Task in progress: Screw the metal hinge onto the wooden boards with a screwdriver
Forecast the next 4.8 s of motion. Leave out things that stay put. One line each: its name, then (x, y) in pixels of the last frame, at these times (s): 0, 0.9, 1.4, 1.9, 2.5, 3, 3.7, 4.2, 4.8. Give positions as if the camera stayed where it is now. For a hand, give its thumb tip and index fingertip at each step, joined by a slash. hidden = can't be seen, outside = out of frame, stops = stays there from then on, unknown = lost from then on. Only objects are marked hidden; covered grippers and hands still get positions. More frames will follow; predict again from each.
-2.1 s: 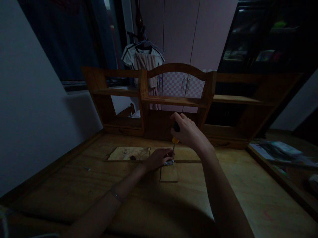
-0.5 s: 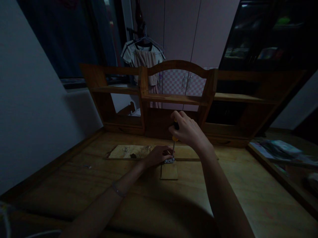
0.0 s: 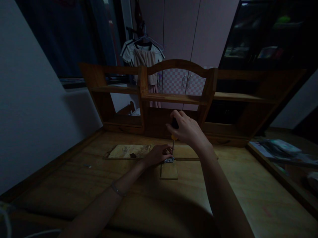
yellow and black screwdriver: (174, 136) (175, 136) (175, 137) (175, 136) (174, 136) (175, 136) (176, 133) (190, 127) (192, 130)
left hand: (173, 157)/(173, 151) (173, 157)/(174, 152) (173, 157)/(174, 152) (173, 157)/(173, 154) (172, 156)/(173, 151) (172, 156)/(174, 154) (171, 153)/(174, 153) (145, 136)/(147, 136) (97, 150)/(98, 149)
right hand: (171, 124)/(172, 119) (172, 124)/(173, 120) (173, 124)/(172, 117) (172, 124)/(172, 118) (173, 125)/(172, 119) (173, 125)/(172, 118) (175, 121)/(175, 115) (192, 114)/(191, 107) (193, 115)/(193, 108)

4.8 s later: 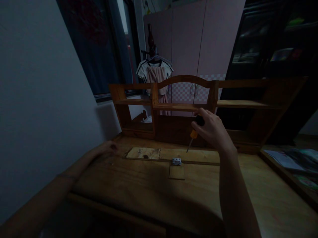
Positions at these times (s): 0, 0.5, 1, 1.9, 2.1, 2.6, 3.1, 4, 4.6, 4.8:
yellow and black screwdriver: (194, 134) (187, 135) (181, 137) (179, 139) (176, 141) (173, 143) stops
left hand: (119, 151)/(119, 150) (175, 166)/(175, 160) (176, 164)/(175, 162) (174, 167)/(173, 164) stops
right hand: (194, 122)/(195, 116) (187, 126)/(186, 121) (183, 128)/(181, 124) (181, 131)/(178, 126) (177, 133)/(175, 128) (174, 135)/(171, 131) (173, 136)/(172, 131) (174, 135)/(175, 133) (170, 134)/(172, 132) (171, 137)/(171, 134)

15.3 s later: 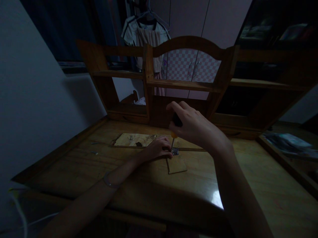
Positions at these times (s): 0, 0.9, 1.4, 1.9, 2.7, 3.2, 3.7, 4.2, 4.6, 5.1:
yellow and black screwdriver: (174, 133) (177, 127) (200, 110) (218, 112) (195, 123) (187, 128) stops
left hand: (174, 158)/(171, 154) (174, 150)/(170, 148) (160, 127)/(158, 128) unknown
right hand: (174, 123)/(168, 112) (178, 115)/(172, 102) (205, 94)/(205, 71) (223, 94)/(223, 73) (196, 112)/(194, 104) (188, 117)/(184, 112) (186, 118)/(183, 113) (181, 117)/(184, 114) (184, 118)/(180, 113) (186, 114)/(183, 112)

